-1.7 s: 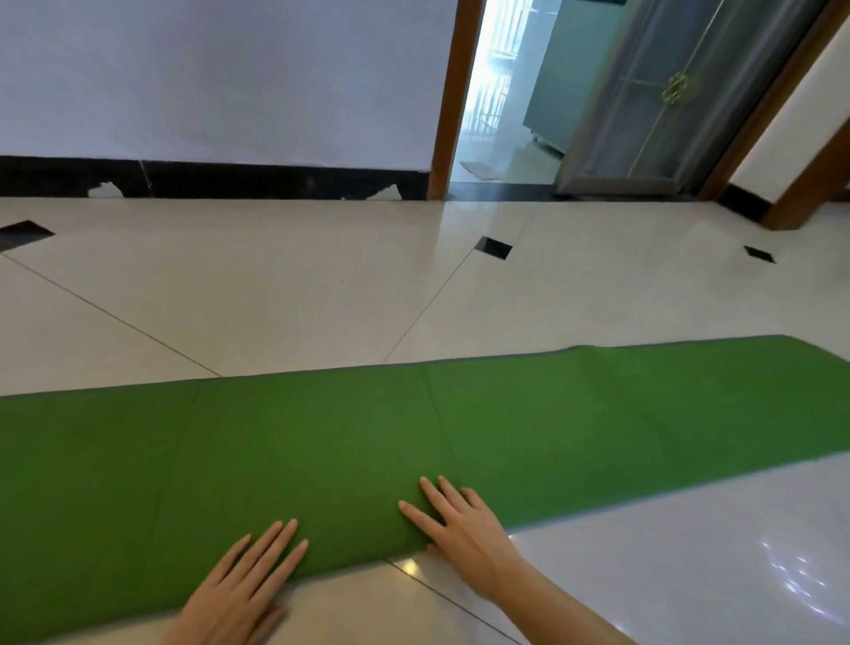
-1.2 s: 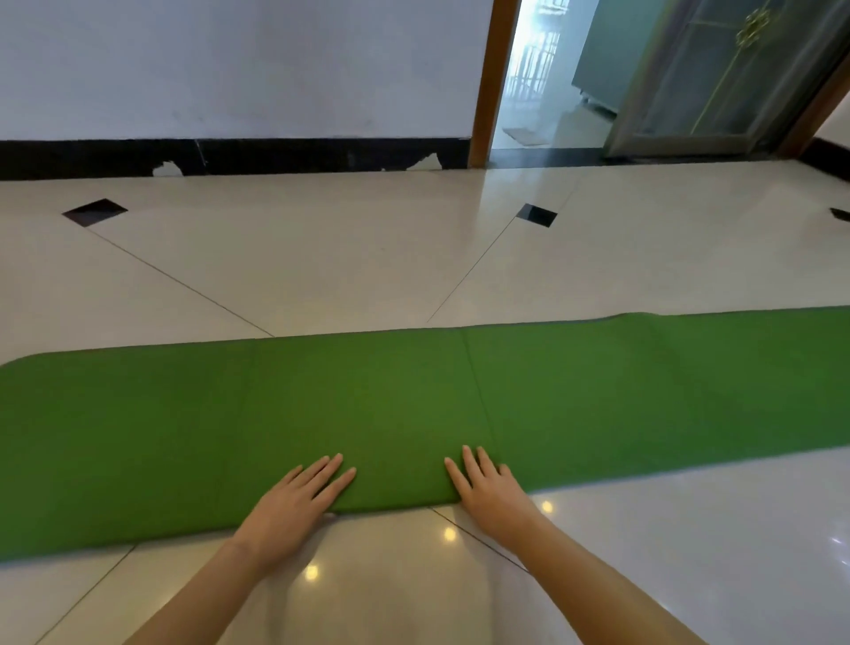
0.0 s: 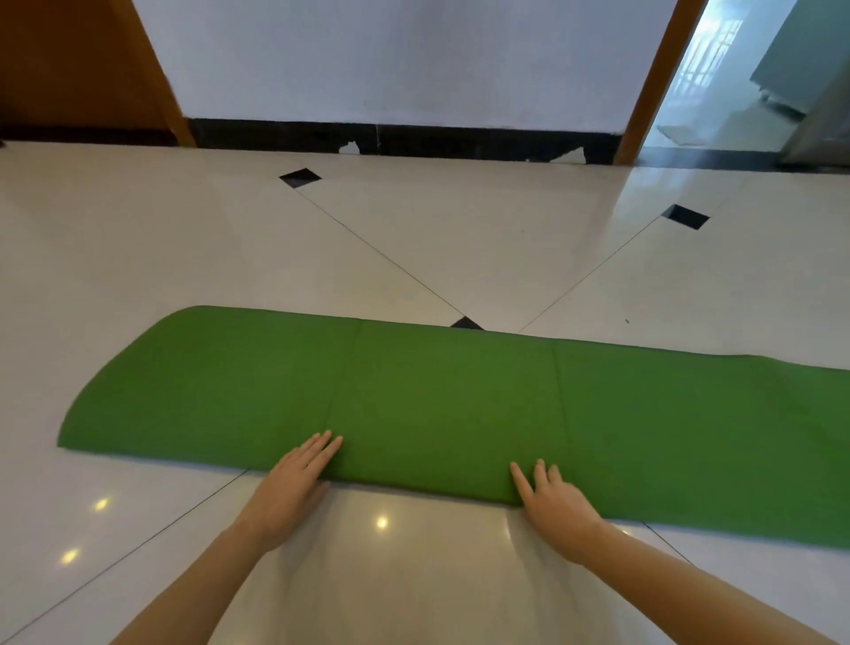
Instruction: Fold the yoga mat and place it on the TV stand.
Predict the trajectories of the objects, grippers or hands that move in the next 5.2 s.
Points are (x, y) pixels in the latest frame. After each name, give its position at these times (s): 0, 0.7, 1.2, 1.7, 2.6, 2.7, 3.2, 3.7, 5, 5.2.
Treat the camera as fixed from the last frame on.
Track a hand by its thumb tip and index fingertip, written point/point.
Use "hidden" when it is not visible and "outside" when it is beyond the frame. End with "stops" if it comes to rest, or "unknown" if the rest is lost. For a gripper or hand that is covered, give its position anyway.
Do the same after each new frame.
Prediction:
green yoga mat: (531, 419) (503, 415) (497, 414) (563, 421) (582, 423) (588, 424) (622, 421) (744, 431) outside outside
left hand: (329, 483)/(336, 434) (254, 439)/(237, 451) (278, 410)/(230, 390) (330, 445)/(355, 393) (332, 438)/(330, 407) (336, 426)/(321, 422) (376, 378)/(355, 387) (669, 291)/(616, 270) outside/(803, 484) (809, 560)/(803, 473)
right hand: (542, 495)/(515, 451) (466, 491)/(465, 450) (466, 485)/(468, 447) (572, 430)/(572, 416) (535, 467)/(529, 437) (536, 466)/(529, 436) (536, 514)/(555, 435) (622, 510)/(614, 443) outside/(827, 487) outside/(819, 497)

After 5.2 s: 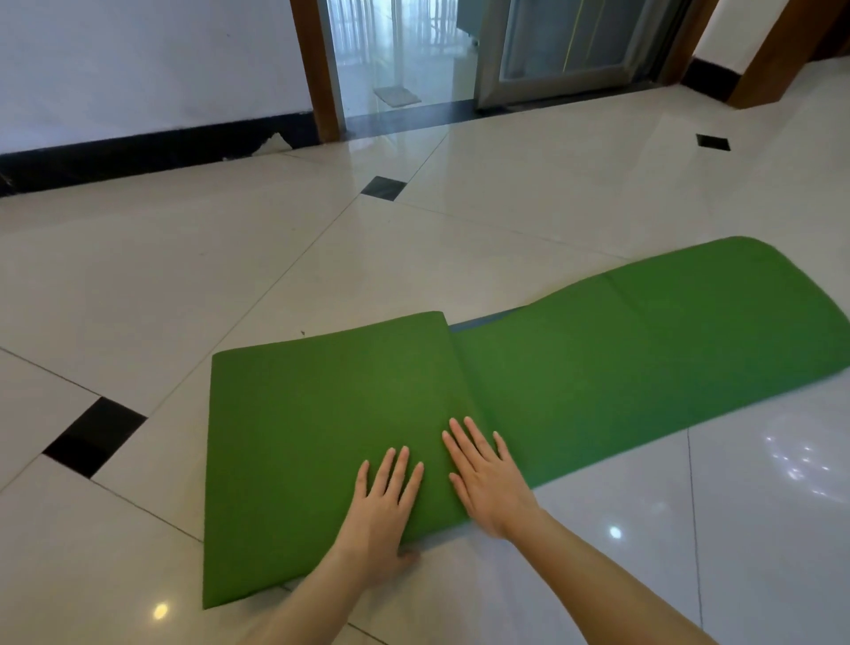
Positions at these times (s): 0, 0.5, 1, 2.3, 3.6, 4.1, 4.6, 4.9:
green yoga mat: (478, 406) (465, 403) (450, 408) (448, 402) (466, 401) (405, 395) (406, 421) (401, 423)
left hand: (425, 544)/(418, 456) (422, 533)/(412, 436) (424, 475)/(388, 416) (320, 428)/(274, 435) (447, 491)/(429, 452) (382, 487)/(416, 480) (398, 445)/(406, 382) (385, 448)/(377, 429)
right hand: (452, 465)/(455, 461) (541, 478)/(565, 467) (468, 460)/(475, 457) (346, 525)/(345, 503) (613, 380)/(637, 359) (541, 419)/(499, 369) (543, 483)/(493, 442) (514, 444)/(500, 399)

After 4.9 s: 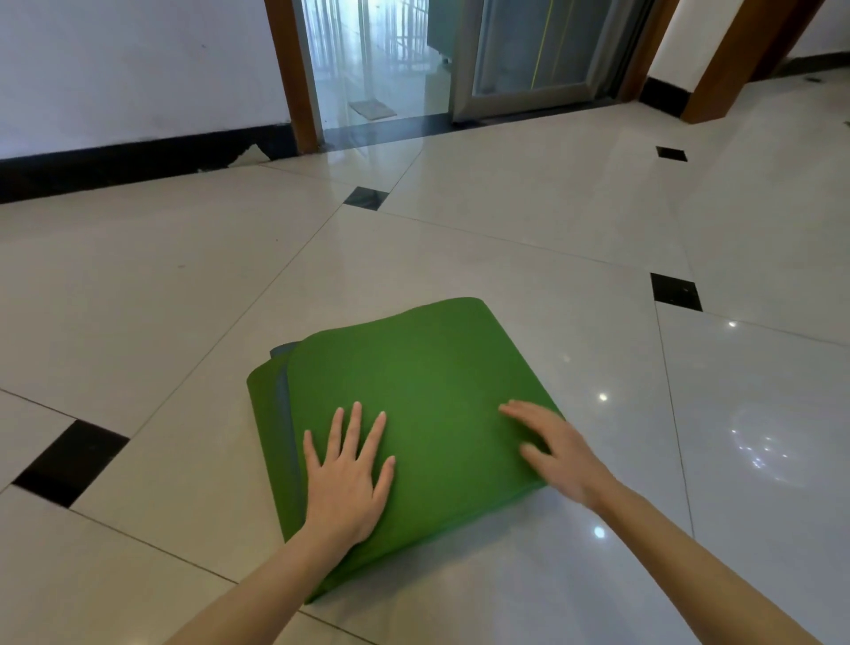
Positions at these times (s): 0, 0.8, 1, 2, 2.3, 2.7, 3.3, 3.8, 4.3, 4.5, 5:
green yoga mat: (405, 428) (383, 419) (383, 419) (401, 185) hidden hidden hidden hidden hidden hidden hidden
left hand: (391, 454)/(379, 436) (306, 417)/(297, 450) (306, 426)/(300, 448) (158, 223)/(199, 270) outside unknown
right hand: (519, 442)/(502, 399) (462, 392)/(498, 381) (464, 391)/(488, 398) (650, 97)/(644, 159) unknown

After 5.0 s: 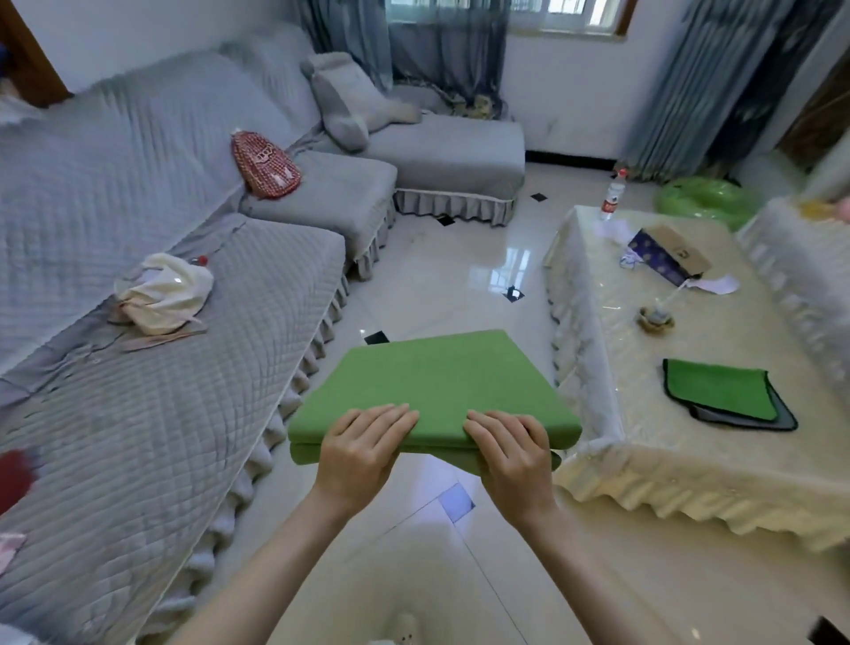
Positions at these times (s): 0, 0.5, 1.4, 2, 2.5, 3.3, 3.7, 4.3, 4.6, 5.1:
green yoga mat: (436, 399) (476, 302) (484, 181) (484, 137) (510, 114) (533, 89) (560, 89) (617, 83) (647, 83) (699, 83)
left hand: (400, 426)/(414, 411) (438, 311)/(457, 288) (460, 196)/(474, 173) (466, 149)/(477, 128) (494, 125)/(502, 106) (520, 97)/(529, 80) (550, 93)/(559, 78) (609, 85)/(619, 72) (637, 86)/(653, 71) (688, 86)/(707, 71)
right hand: (493, 424)/(470, 421) (513, 301)/(501, 291) (507, 186)/(501, 173) (504, 144)/(499, 129) (525, 123)/(522, 105) (543, 100)/(543, 83) (567, 100)/(571, 82) (624, 94)/(629, 78) (652, 92)/(659, 80) (696, 94)/(710, 80)

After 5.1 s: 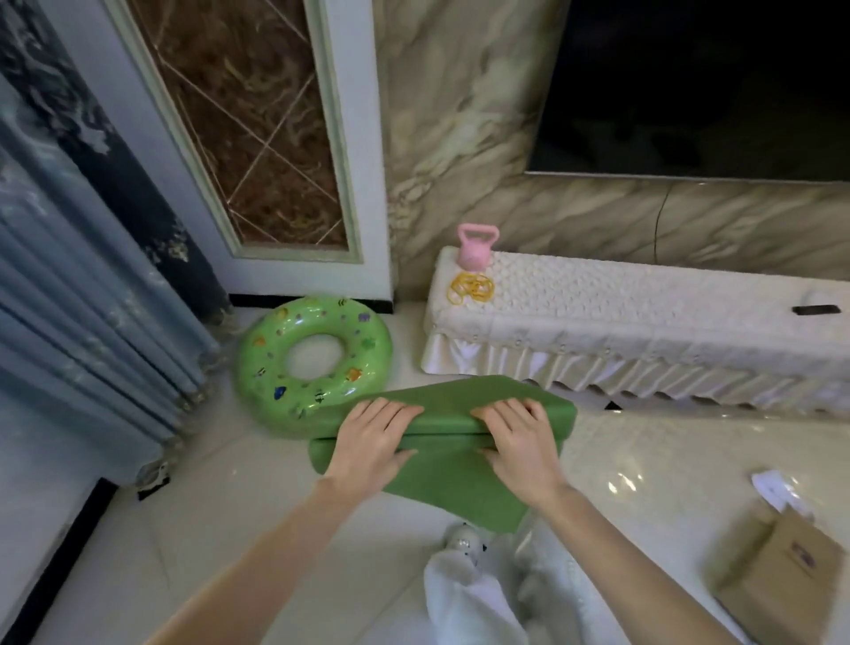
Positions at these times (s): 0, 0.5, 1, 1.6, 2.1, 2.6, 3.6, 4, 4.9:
green yoga mat: (448, 442) (497, 316) (526, 252) (557, 205) (580, 189) (566, 207) (549, 280) (548, 272) (547, 285)
left hand: (415, 467)/(418, 410) (474, 333)/(481, 288) (504, 262)/(513, 230) (531, 215)/(539, 193) (558, 208)/(562, 188) (546, 239)/(551, 219) (512, 330)/(532, 309) (530, 294)/(534, 291) (508, 283)/(497, 293)
right hand: (487, 461)/(477, 418) (524, 331)/(524, 294) (553, 264)/(555, 235) (585, 209)/(582, 192) (602, 182)/(600, 182) (587, 221)/(582, 218) (553, 321)/(548, 306) (547, 300)/(551, 299) (572, 282)/(572, 298)

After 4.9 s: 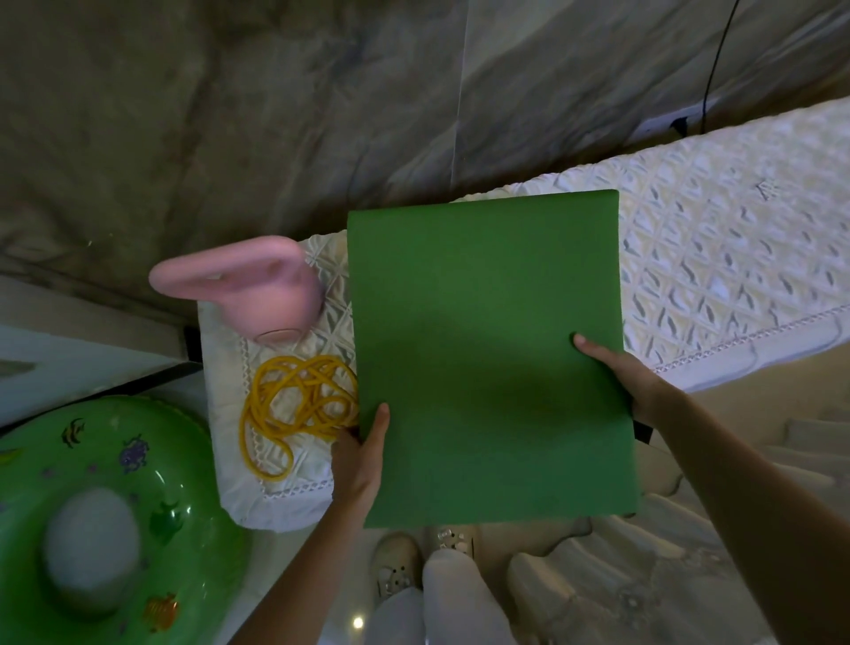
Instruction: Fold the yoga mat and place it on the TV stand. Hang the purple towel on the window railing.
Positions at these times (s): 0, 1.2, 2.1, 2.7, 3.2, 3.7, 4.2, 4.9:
green yoga mat: (491, 356) (486, 319) (481, 314) (481, 314) (481, 314) (481, 314) hidden hidden
left hand: (388, 396)/(370, 402) (411, 378)/(382, 390) unknown
right hand: (564, 344)/(560, 352) (574, 278)/(617, 274) unknown

